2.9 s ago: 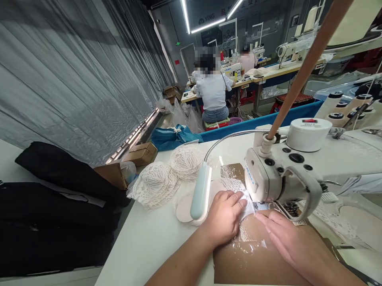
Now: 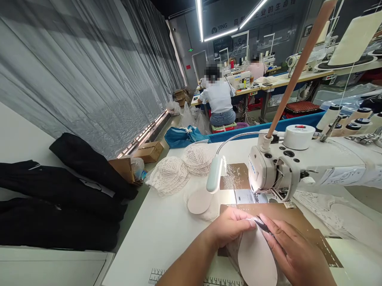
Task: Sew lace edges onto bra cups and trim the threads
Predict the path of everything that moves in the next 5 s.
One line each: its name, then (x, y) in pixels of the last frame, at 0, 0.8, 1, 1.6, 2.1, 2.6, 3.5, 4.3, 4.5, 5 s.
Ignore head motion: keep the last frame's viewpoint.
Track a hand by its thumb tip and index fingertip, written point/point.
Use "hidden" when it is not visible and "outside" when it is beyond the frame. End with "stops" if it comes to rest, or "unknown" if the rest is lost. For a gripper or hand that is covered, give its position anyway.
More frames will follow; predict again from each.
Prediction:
white lace bra cup with beige pad: (258, 256) (262, 260) (256, 261) (255, 263) (255, 259) (256, 261) (255, 266) (249, 264) (250, 264) (250, 258)
dark metal thread snips: (264, 226) (286, 233) (278, 237) (282, 236) (269, 231) (270, 232) hidden (266, 246) (280, 241) (275, 234)
left hand: (261, 225)/(263, 233) (259, 231)/(262, 233) (255, 235)/(261, 228) (263, 233)/(261, 235) (261, 228)/(264, 229) (262, 228)/(262, 236) (263, 237)/(260, 241) (258, 222)/(248, 229) (257, 221)/(250, 229) (252, 212)/(253, 217)

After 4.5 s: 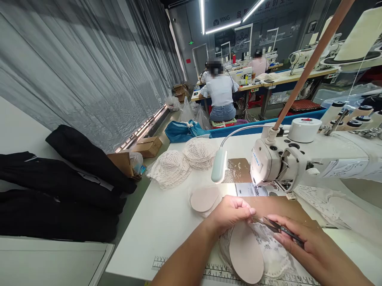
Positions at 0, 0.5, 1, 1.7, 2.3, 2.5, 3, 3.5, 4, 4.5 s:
white lace bra cup with beige pad: (252, 251) (252, 245) (251, 241) (259, 224) (251, 211) (247, 207) (248, 204) (247, 202) (246, 199) (246, 198)
dark metal thread snips: (281, 230) (276, 224) (271, 209) hidden hidden hidden hidden hidden hidden hidden
left hand: (259, 212)/(251, 219) (255, 203)/(254, 208) (248, 203)/(244, 201) (254, 211)/(255, 202) (247, 206)/(257, 198) (243, 203)/(254, 198) (255, 211)/(262, 204) (254, 211)/(260, 202) (256, 212)/(260, 198) (254, 209)/(258, 198)
right hand: (276, 233)/(266, 218) (270, 224)/(262, 216) (267, 210)/(261, 203) (270, 210)/(263, 214) (268, 208)/(262, 212) (271, 215)/(261, 217) (273, 219)/(261, 220) (281, 211)/(260, 199) (277, 218)/(258, 208) (276, 219)/(260, 213)

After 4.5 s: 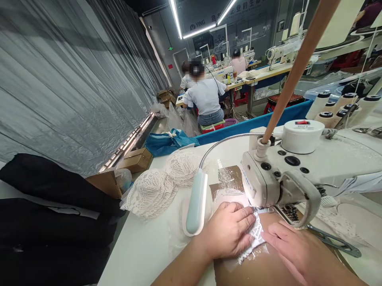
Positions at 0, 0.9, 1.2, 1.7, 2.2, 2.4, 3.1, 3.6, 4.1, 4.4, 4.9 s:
white lace bra cup with beige pad: (244, 221) (237, 217) outside outside outside outside outside outside outside outside outside
dark metal thread snips: hidden (295, 225) (296, 216) (302, 246) (271, 242) (269, 252) (272, 264) (272, 255) (277, 246) (275, 257) (274, 260)
left hand: (255, 239)/(258, 219) (254, 249)/(244, 211) outside/(255, 243) (259, 261)/(253, 248) (260, 269)/(253, 263) (262, 274)/(263, 263) outside/(256, 278) (274, 281)/(264, 273) (251, 278)/(254, 242) (248, 275)/(238, 256) (269, 282)/(261, 271)
right hand: (284, 245)/(263, 239) (304, 236)/(288, 223) (330, 245)/(299, 228) (305, 259)/(295, 256) (265, 248)/(253, 234) (271, 257)/(262, 253) (267, 270)/(263, 271) (260, 260)/(252, 242) (264, 267)/(271, 261) (260, 263)/(270, 275) (271, 265)/(257, 246)

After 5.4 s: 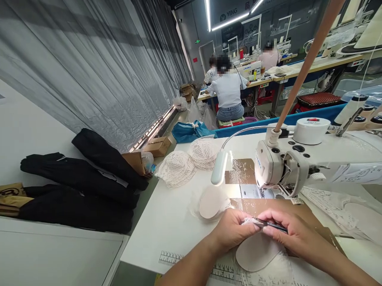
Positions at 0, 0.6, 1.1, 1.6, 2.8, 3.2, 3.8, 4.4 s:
white lace bra cup with beige pad: (260, 251) (260, 249) (260, 249) (257, 249) hidden (283, 257) stops
white lace bra cup with beige pad: (211, 203) (211, 203) (211, 203) (211, 203) (225, 223) (235, 237) (241, 240) (239, 239)
dark metal thread snips: (270, 225) (272, 223) (273, 222) (270, 225) hidden (260, 213) stops
left hand: (262, 228)/(261, 235) (260, 232)/(260, 220) (267, 234)/(261, 223) (263, 227)/(260, 225) (232, 204)/(231, 205) (236, 224)/(237, 211) (246, 223)/(246, 211) (248, 220)/(249, 216)
right hand: (261, 226)/(257, 227) (264, 225)/(257, 215) (262, 221)/(257, 219) (262, 223)/(257, 223) unknown

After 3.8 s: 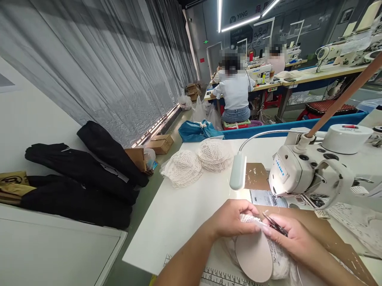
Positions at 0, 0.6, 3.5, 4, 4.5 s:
white lace bra cup with beige pad: (307, 275) (307, 275) hidden (353, 267) (353, 267)
white lace bra cup with beige pad: (255, 250) (254, 249) (260, 260) (269, 259) (270, 257)
dark metal thread snips: (276, 226) (275, 222) hidden (293, 236) (294, 235)
left hand: (262, 232)/(260, 218) (264, 229)/(263, 224) (243, 198)/(257, 212) (257, 230)/(254, 230) (254, 220)/(250, 225)
right hand: (262, 224)/(270, 236) (275, 219)/(263, 215) unknown

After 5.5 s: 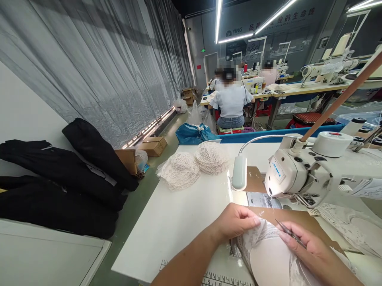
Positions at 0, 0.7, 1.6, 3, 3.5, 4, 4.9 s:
white lace bra cup with beige pad: (343, 262) (343, 262) (343, 262) hidden hidden (319, 259) (319, 259)
white lace bra cup with beige pad: (269, 257) (267, 259) (268, 260) (266, 246) (266, 237) (275, 239) (275, 238)
dark metal thread snips: (291, 234) (275, 229) (276, 230) hidden hidden (326, 237) (277, 224)
left hand: (262, 224)/(259, 228) (266, 228)/(260, 237) (266, 228)/(260, 237) (249, 226)/(252, 231) (246, 211)/(247, 202) (272, 247)/(275, 229) (278, 242)/(272, 210)
right hand: (281, 230)/(273, 232) (267, 228)/(256, 223) (267, 227)/(256, 225) unknown

